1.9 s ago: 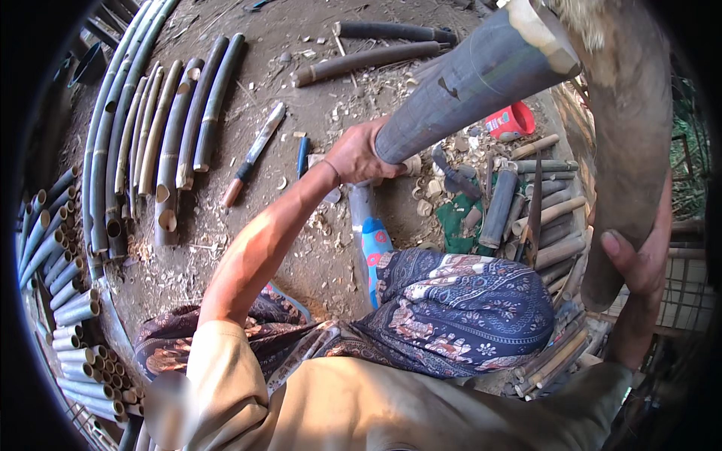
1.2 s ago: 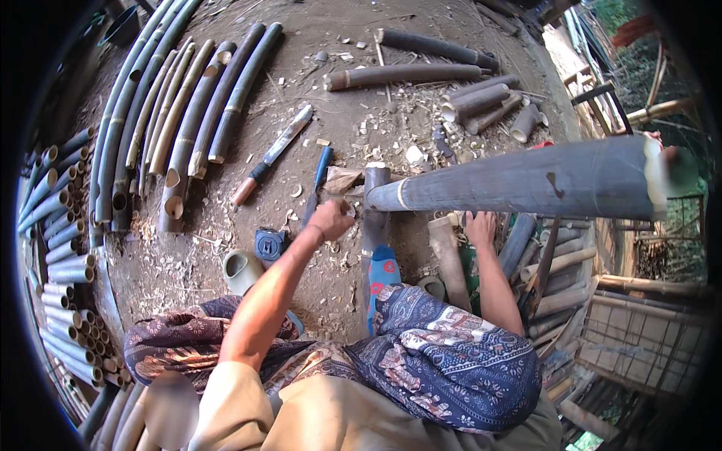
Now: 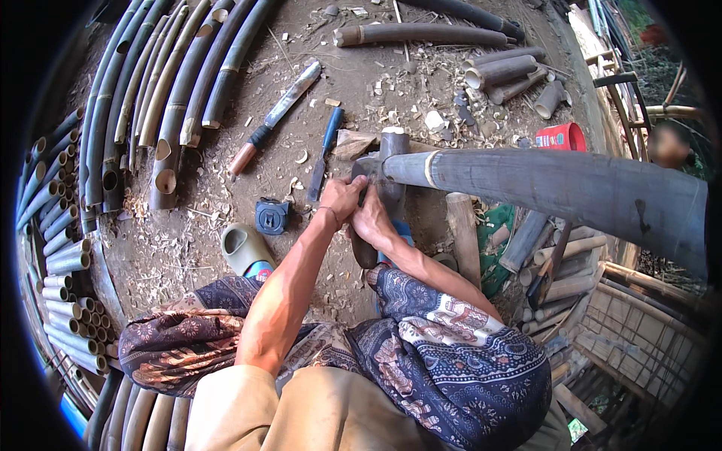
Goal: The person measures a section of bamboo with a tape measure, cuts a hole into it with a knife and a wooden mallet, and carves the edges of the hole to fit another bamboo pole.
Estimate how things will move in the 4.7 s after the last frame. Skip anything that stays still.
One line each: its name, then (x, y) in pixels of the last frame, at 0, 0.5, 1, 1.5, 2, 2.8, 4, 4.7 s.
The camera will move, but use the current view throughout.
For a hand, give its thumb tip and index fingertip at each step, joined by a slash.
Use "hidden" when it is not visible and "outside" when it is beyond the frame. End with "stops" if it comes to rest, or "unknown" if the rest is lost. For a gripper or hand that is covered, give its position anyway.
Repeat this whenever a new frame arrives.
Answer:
thick blue-grey bamboo pole: (541, 186) (541, 186) (546, 188) (525, 222) (532, 248) (276, 53) (273, 86) (273, 86)
curved carving knife: (364, 220) (436, 230) (447, 199) (465, 145) (465, 145) (483, 183) (463, 171) (452, 204)
left hand: (359, 177)/(359, 186) (415, 209)/(423, 212) (436, 201)/(407, 140) (468, 208)/(468, 161) (514, 236)/(525, 195) (237, 136)/(216, 120) (406, 195)/(384, 189) (404, 198)/(385, 190)
right hand: (343, 198)/(358, 193) (425, 225)/(422, 210) (501, 160)/(514, 144) (506, 235)/(532, 165) (557, 261)/(570, 188) (481, 200)/(499, 196) (466, 148)/(466, 148) (454, 184)/(457, 180)

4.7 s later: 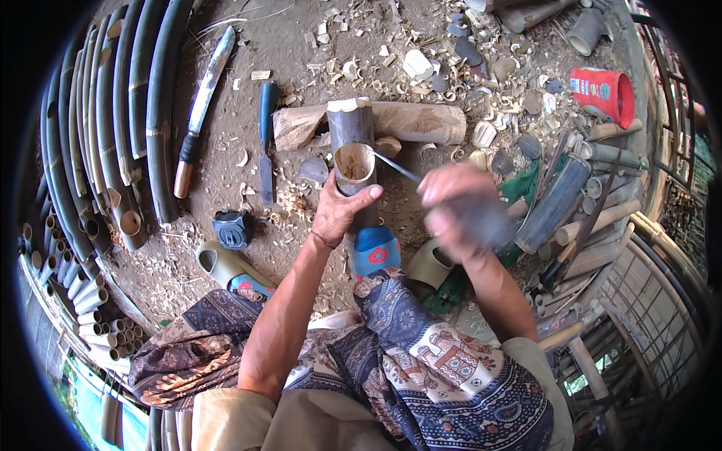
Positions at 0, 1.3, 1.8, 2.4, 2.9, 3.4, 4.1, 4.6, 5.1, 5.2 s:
bamboo section with a carved hole: (359, 186) (359, 186) (359, 186) (359, 186) (359, 186) (359, 186) (359, 186) (361, 242) (396, 117) (267, 131)
curved carving knife: (446, 203) (393, 244) (382, 227) (418, 128) (412, 119) (521, 118) stops
blue-handled chisel: (266, 141) (266, 141) (266, 141) (266, 141) (266, 141) (270, 135) (205, 133) stops
left hand: (380, 190)/(360, 168) (361, 192)/(358, 166) (363, 175)/(363, 168) (375, 163)/(357, 165) (372, 186)/(342, 177) (274, 148)/(260, 136) (313, 230)/(303, 214) (366, 236)/(385, 223) (291, 221)/(277, 136) (301, 205)/(255, 106)
right hand: (437, 205)/(442, 195) (389, 286)/(380, 278) (377, 272)/(373, 265) (400, 110)/(407, 99) (393, 101)/(398, 82) (523, 139)/(519, 104) (421, 316)/(423, 310) (422, 305)/(424, 302) (450, 287)/(450, 285) (466, 268)/(466, 265)

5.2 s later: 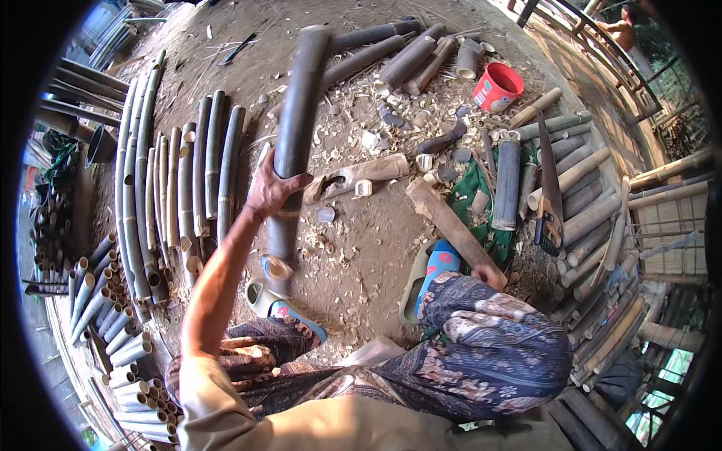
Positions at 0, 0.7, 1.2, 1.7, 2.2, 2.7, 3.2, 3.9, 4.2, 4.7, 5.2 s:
bamboo section with a carved hole: (292, 158) (349, 233) (361, 241) (366, 251) (371, 253) (369, 254) (359, 217) stops
wooden log mallet: (453, 229) (446, 220) (440, 213) (450, 231) stops
long machete with wooden handle: (263, 156) (263, 156) (263, 156) (263, 156) (263, 156) (263, 156) (238, 183) (374, 64) (413, 78) (459, 101) (391, 161)
left hand: (307, 181)/(287, 152) (372, 245)/(349, 242) (386, 266)/(360, 263) (323, 208)/(300, 194) (305, 218)/(293, 211) (280, 226)/(276, 226) (253, 224)/(247, 218) (308, 173)/(286, 147) (289, 209)/(285, 205) (300, 211)/(295, 208) (241, 251)/(222, 251)
right hand: (469, 272)/(470, 271) (386, 196)/(389, 196) (434, 210)/(441, 184) (438, 332)/(443, 317) (396, 349)/(405, 335) (398, 342)/(405, 328) (376, 255)/(380, 256) (384, 117)/(374, 121) (522, 67)/(511, 68) (459, 137)/(458, 141) (412, 197)/(425, 187)

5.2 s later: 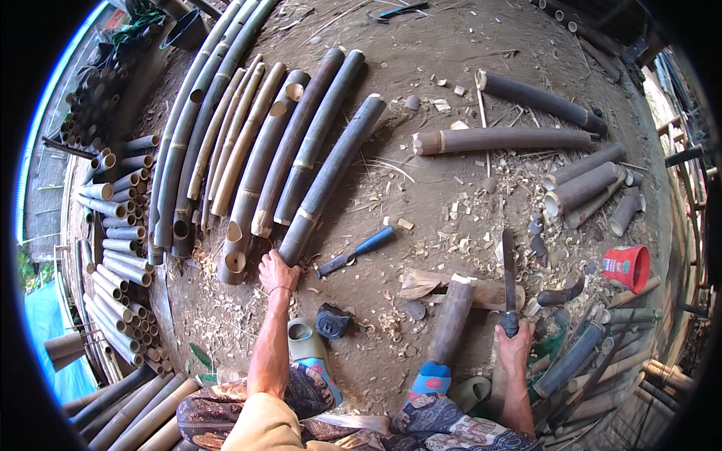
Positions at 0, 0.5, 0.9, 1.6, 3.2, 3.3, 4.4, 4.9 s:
thick blue-grey bamboo pole: (331, 175) (373, 175) stops
long machete with wooden handle: (510, 293) (509, 295) (502, 305) (503, 297) (527, 298) stops
blue and black tape measure: (332, 321) (332, 321) (332, 321) (332, 321) (333, 321) (338, 324) (409, 365) (413, 373)
slimmer dark bamboo pole: (319, 135) (319, 131) (343, 190) (489, 212) (295, 237) stops
left hand: (297, 268)/(275, 252) (298, 215)/(279, 209) (360, 281)/(360, 291) (452, 336)/(450, 273) (336, 338)/(331, 304) (337, 338)/(334, 304) (419, 343)/(414, 341) (426, 349)/(419, 349)
right hand: (498, 329)/(515, 326) (499, 329)/(515, 325) (461, 329)/(474, 303) (509, 328)/(535, 294) (534, 323)/(545, 313) (536, 320)/(546, 311) (557, 271)/(573, 278) (563, 302)/(565, 297)

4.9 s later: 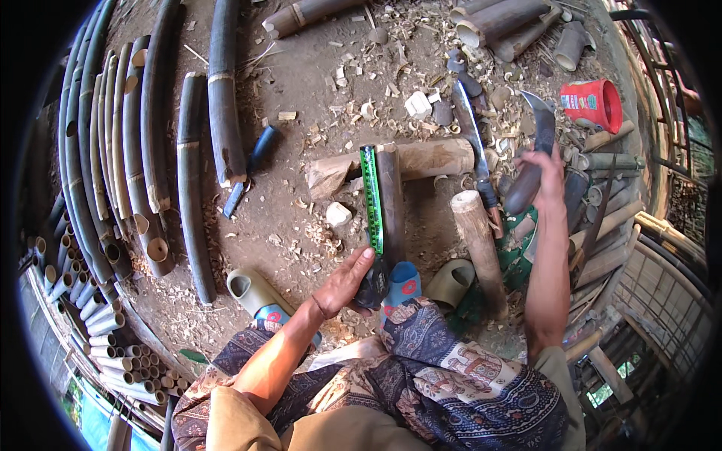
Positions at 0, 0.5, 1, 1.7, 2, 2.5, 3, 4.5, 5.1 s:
wooden log mallet: (479, 250) (479, 250) (479, 250) (479, 250) (479, 250) (479, 250) (479, 250) (479, 250) (477, 232)
curved carving knife: (537, 152) (441, 199) (536, 162) (534, 150) stops
long machete with wooden handle: (478, 158) (478, 158) (478, 158) (485, 157) (485, 158) (545, 196) (550, 187) (472, 167) (295, 112)
blue and black tape measure: (372, 284) (375, 283) (328, 251) (232, 247) stops
slimmer dark bamboo pole: (191, 189) (191, 189) (191, 189) (195, 171) (172, 169) (168, 163) (265, 358) (177, 160) (175, 164)
left hand: (372, 252)/(372, 251) (374, 252)/(375, 250) (322, 230)/(301, 211) (208, 194)/(185, 184) (200, 176)/(185, 152) (281, 200)/(244, 163) (292, 389)/(226, 323) (196, 163)/(176, 156) (276, 177)/(270, 155)
right hand: (529, 149)/(530, 143) (434, 205)/(428, 192) (526, 161)/(524, 144) (491, 190)/(500, 179) (490, 188)/(497, 176) (524, 218)/(531, 204) (530, 216)/(533, 196) (474, 217)/(505, 166) (476, 273)/(499, 255)

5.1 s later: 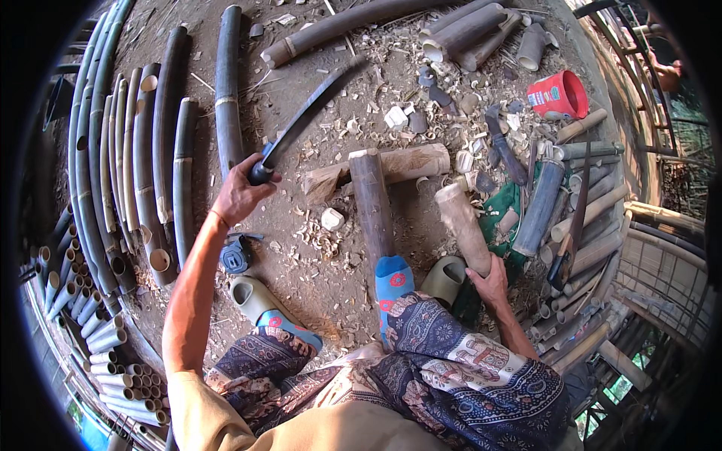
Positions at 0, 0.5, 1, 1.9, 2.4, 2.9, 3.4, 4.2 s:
wooden log mallet: (465, 231) (518, 167) (461, 153) (414, 187) (416, 170) (508, 223) (494, 253) (502, 187)
long machete with wooden handle: (293, 130) (315, 185) (316, 187) (316, 186) (317, 190) (321, 183) (320, 171) (322, 187)
left hand: (279, 182)/(273, 165) (298, 196)/(269, 187) (297, 199)/(266, 199) (303, 200)/(273, 199) (299, 200)/(269, 201) (298, 194)/(265, 203) (297, 183)/(263, 193) (297, 197)/(268, 194)
right hand: (469, 271)/(489, 252) (519, 256)/(526, 189) (455, 244)/(482, 158) (446, 209)/(451, 152) (457, 219)/(456, 156) (511, 271)/(532, 218) (502, 300)/(517, 254) (490, 259)/(506, 209)

